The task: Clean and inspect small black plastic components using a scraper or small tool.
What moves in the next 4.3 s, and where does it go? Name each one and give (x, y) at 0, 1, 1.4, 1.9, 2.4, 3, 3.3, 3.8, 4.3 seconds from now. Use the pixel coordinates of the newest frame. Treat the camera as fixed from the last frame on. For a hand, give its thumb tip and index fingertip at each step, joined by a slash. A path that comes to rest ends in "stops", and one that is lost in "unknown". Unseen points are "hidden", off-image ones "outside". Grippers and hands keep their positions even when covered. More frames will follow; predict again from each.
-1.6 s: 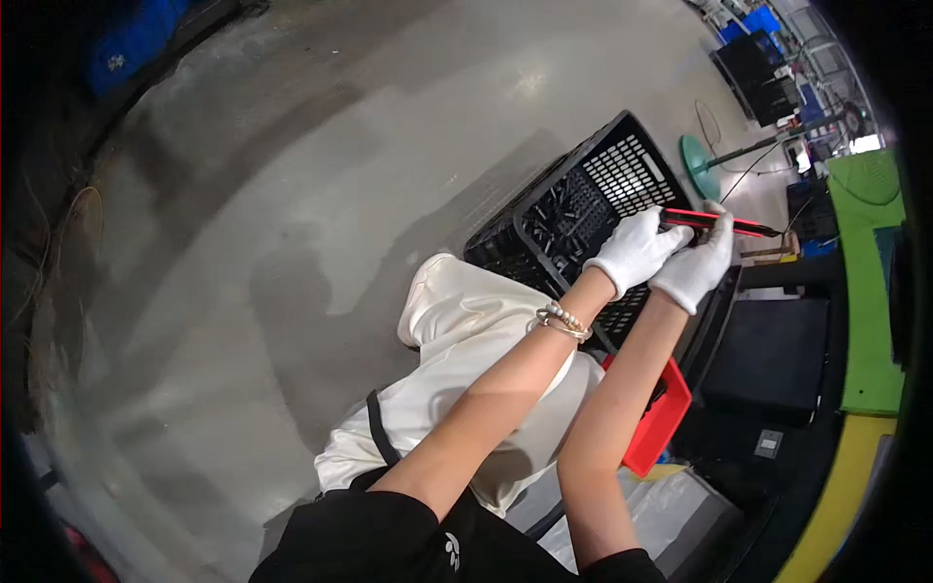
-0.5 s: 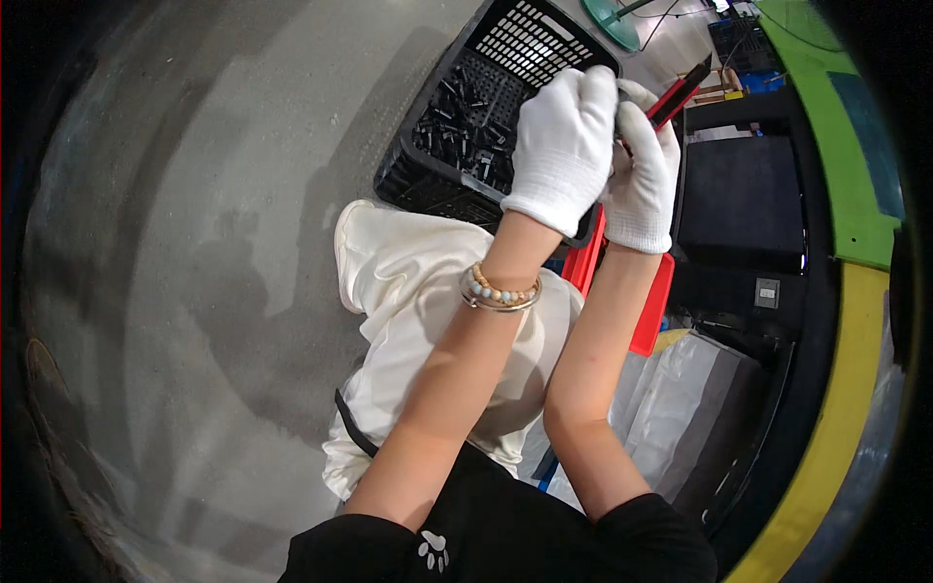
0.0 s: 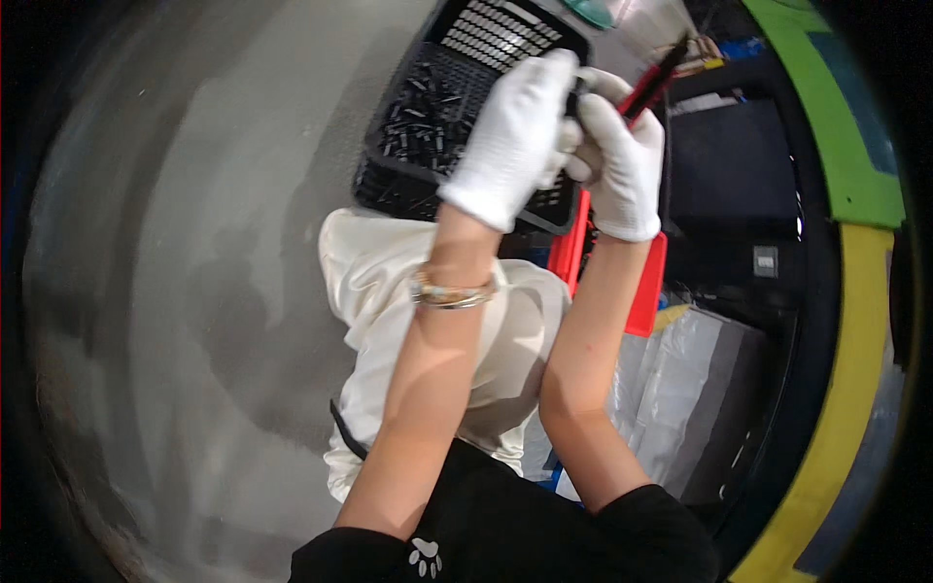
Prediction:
red and black utility knife: (644, 90) (611, 135) (587, 134) hidden hidden hidden hidden hidden (554, 106)
black plastic component: (574, 99) (526, 63) (489, 71) (501, 74) (510, 54) (517, 65) (508, 62) (518, 59) (536, 61)
left hand: (558, 57)/(572, 104) (581, 64)/(546, 106) (509, 56)/(515, 84) (484, 14)/(513, 77) (505, 31)/(509, 74) (514, 57)/(503, 56) (501, 65)/(482, 45) (520, 47)/(506, 53) (539, 50)/(522, 57)
right hand: (582, 97)/(573, 83) (616, 108)/(566, 127) (600, 118)/(566, 106) (543, 126)/(533, 103) (534, 136)/(536, 94) (542, 134)/(537, 100) (539, 138)/(542, 96) (541, 140)/(541, 96) (554, 128)/(541, 100)

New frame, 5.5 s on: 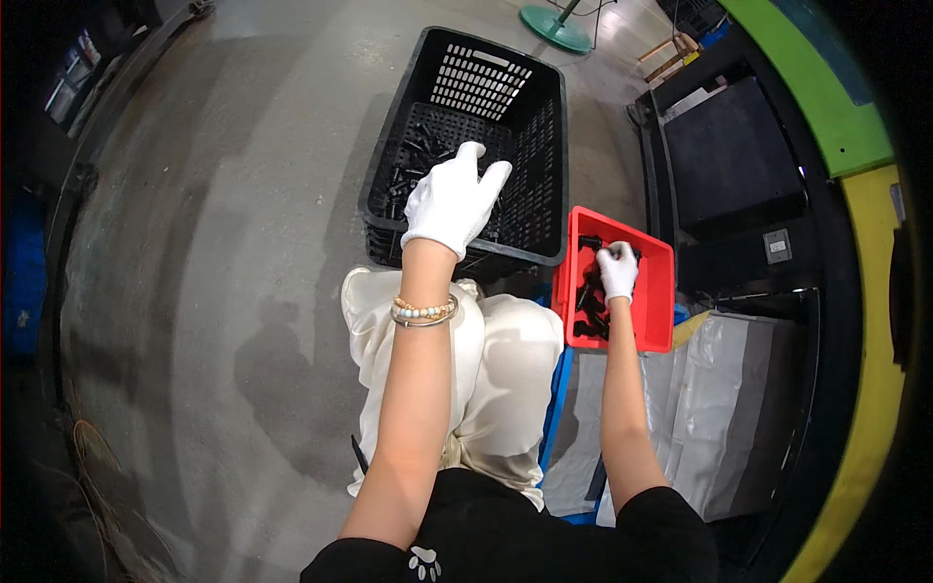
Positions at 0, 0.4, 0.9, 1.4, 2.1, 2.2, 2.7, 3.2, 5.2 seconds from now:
red and black utility knife: hidden (558, 220) hidden hidden hidden hidden (536, 207) hidden (425, 311)
black plastic component: (618, 254) (541, 157) (458, 136) (468, 134) (471, 136) (470, 136) hidden hidden hidden
left hand: (505, 167)/(476, 156) (523, 156)/(511, 146) (449, 104)/(450, 122) (475, 113)/(454, 114) (478, 118)/(458, 118) (478, 117)/(456, 116) (450, 161)/(410, 158) (470, 171)/(444, 160) (375, 290)/(391, 292)
right hand: (603, 249)/(608, 247) (572, 172)/(551, 148) (505, 179)/(492, 156) (498, 191)/(494, 157) (495, 193)/(492, 163) (492, 192)/(489, 162) (522, 208)/(524, 187) (570, 259)/(570, 238) (393, 310)/(394, 291)

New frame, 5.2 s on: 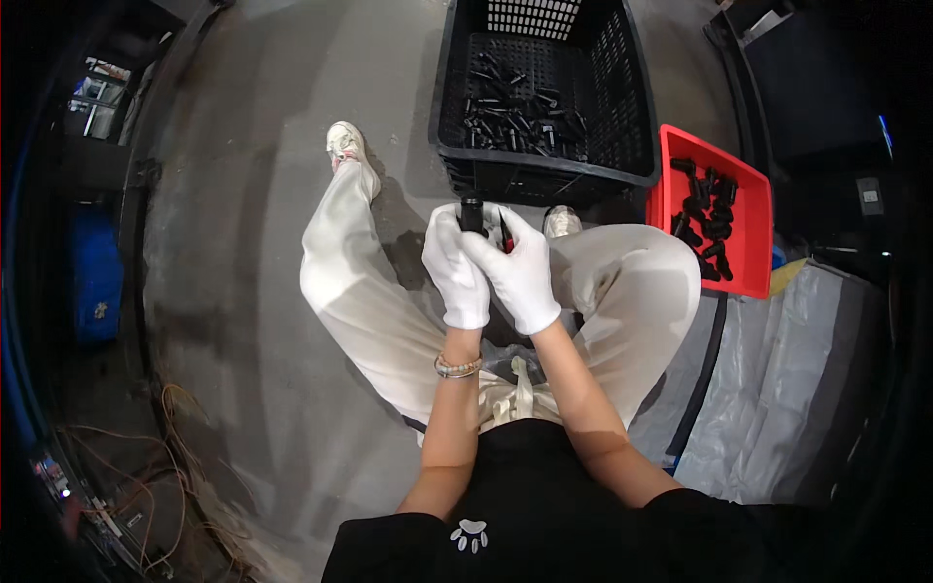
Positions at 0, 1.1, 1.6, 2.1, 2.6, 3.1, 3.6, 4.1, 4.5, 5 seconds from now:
red and black utility knife: (506, 238) (538, 271) (545, 274) (546, 280) (548, 288) (550, 295) hidden hidden hidden hidden
black plastic component: (472, 220) (476, 235) (481, 245) (476, 244) (477, 245) (471, 246) (469, 245) (471, 243) (470, 156) hidden
left hand: (449, 216)/(468, 218) (481, 231)/(481, 231) (478, 236)/(483, 235) (464, 238)/(480, 240) (469, 235)/(475, 240) (467, 244)/(466, 244) (455, 235)/(468, 246) (463, 234)/(466, 238) (455, 159)/(477, 170) (491, 205)/(507, 200)
right hand: (469, 237)/(472, 217) (505, 253)/(499, 251) (512, 258)/(504, 262) (525, 267)/(513, 253) (514, 282)/(510, 256) (508, 281)/(501, 259) (507, 275)/(500, 253) (508, 277)/(501, 249) (703, 228)/(698, 196) (673, 225)/(681, 215)

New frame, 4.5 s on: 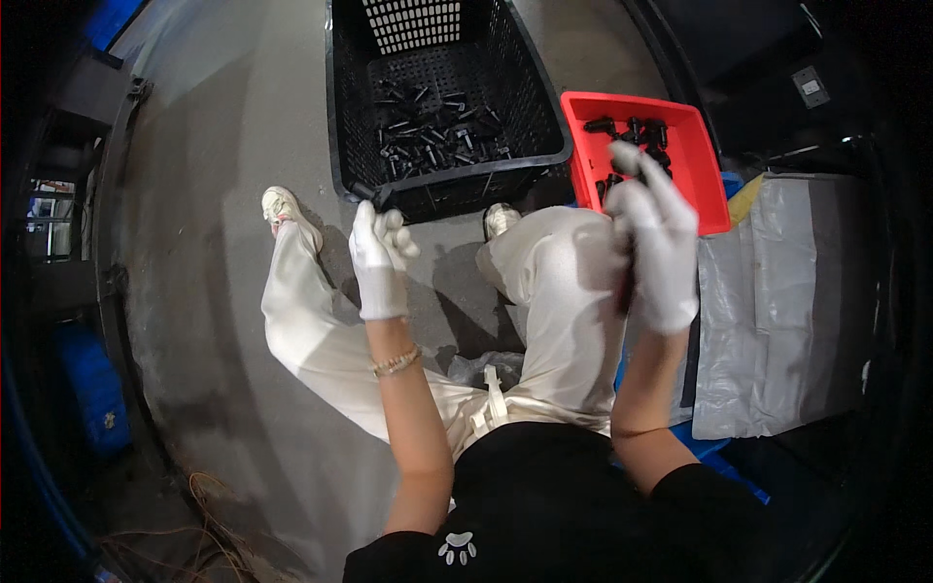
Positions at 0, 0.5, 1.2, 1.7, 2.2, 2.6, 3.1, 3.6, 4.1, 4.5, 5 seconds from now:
red and black utility knife: hidden hidden hidden (492, 317) (479, 308) (491, 320) (485, 324) (483, 324) (436, 293) (535, 280) hidden
black plastic component: hidden hidden (564, 231) (427, 309) (431, 299) (416, 297) (394, 305) (392, 303) (406, 304) (402, 253) hidden
left hand: (359, 203)/(385, 205) (412, 232)/(428, 221) (526, 274)/(484, 209) (420, 289)/(423, 291) (399, 284)/(418, 274) (425, 291)/(428, 293) (388, 285)/(399, 291) (382, 285)/(396, 291) (389, 292)/(410, 294) (400, 240)/(416, 246) (424, 203)/(441, 192)
right hand: (614, 190)/(601, 158) (610, 188)/(616, 175) (550, 178)/(522, 179) (468, 280)/(445, 280) (443, 316)/(445, 283) (467, 294)/(447, 294) (445, 327)/(432, 301) (437, 330)/(427, 307) (440, 304)/(435, 290) (511, 270)/(496, 255) (598, 185)/(608, 181)

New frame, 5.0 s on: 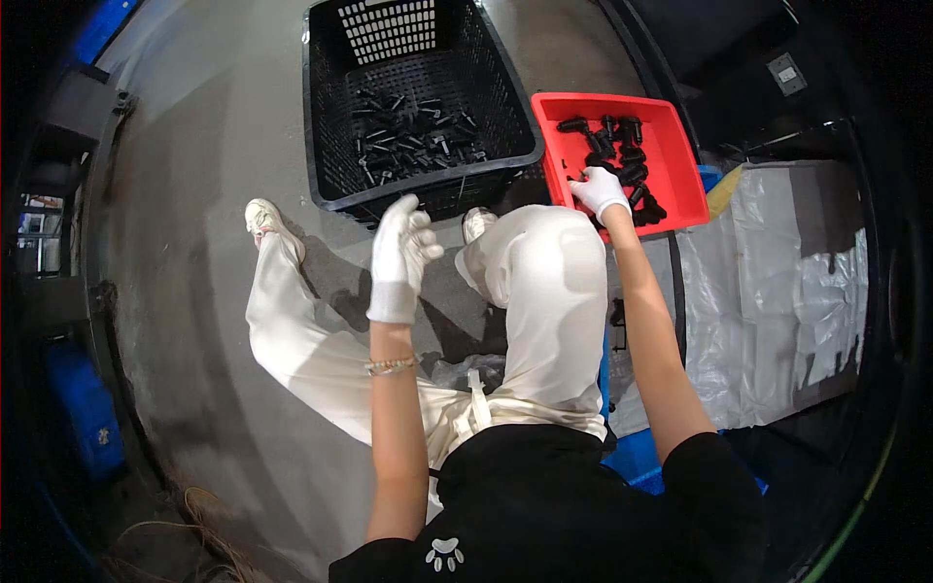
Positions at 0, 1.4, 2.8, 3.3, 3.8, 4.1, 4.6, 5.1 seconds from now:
red and black utility knife: hidden (457, 311) (408, 322) (409, 330) (432, 308) (434, 291) (464, 289) (488, 284)
black plastic component: hidden (388, 300) (363, 314) (364, 317) (381, 305) (379, 290) (389, 281) hidden
left hand: (395, 211)/(412, 199) (367, 290)/(396, 289) (340, 323)/(361, 298) (344, 320)/(365, 301) (366, 297)/(370, 282) (358, 282)/(376, 277) (365, 270)/(380, 269) (351, 197)/(361, 184)
right hand: (572, 184)/(582, 179) (439, 276)/(423, 264) (417, 328)/(400, 308) (417, 336)/(412, 329) (410, 315)/(406, 297) (397, 281)/(404, 289) (433, 280)/(436, 279) (618, 196)/(612, 184)

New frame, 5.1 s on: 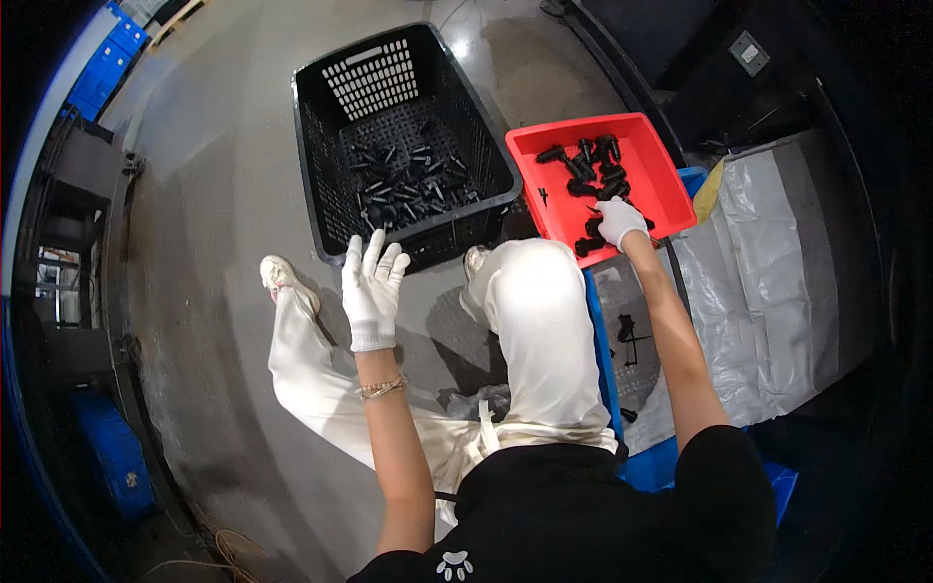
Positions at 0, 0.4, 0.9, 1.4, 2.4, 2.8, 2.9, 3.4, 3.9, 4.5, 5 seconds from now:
red and black utility knife: (466, 316) (483, 310) (509, 298) (465, 316) (413, 336) (624, 249) (616, 252) (569, 267) (510, 285) (448, 335) hidden
black plastic component: hidden (585, 192) (460, 345) (376, 334) (384, 346) (366, 265) hidden hidden hidden hidden hidden
black plastic component: hidden hidden hidden hidden hidden hidden hidden (585, 206) (465, 273) (417, 349) (375, 339)
left hand: (348, 252)/(357, 238) (387, 302)/(395, 285) (415, 329)/(432, 302) (361, 332)/(391, 334) (370, 343)/(387, 335) (347, 266)/(372, 263) (351, 231)/(378, 226) (394, 290)/(412, 281) (373, 305)/(403, 290) (390, 339)/(412, 328) (359, 341)/(394, 334)
right hand: (602, 214)/(595, 203) (595, 203)/(596, 192) (456, 335)/(452, 313) (423, 345)/(412, 329) (418, 343)/(409, 331) (590, 210)/(573, 195) (609, 184)/(602, 173) (585, 210)/(594, 201) (471, 279)/(468, 260) (425, 343)/(410, 333) (417, 343)/(400, 326)

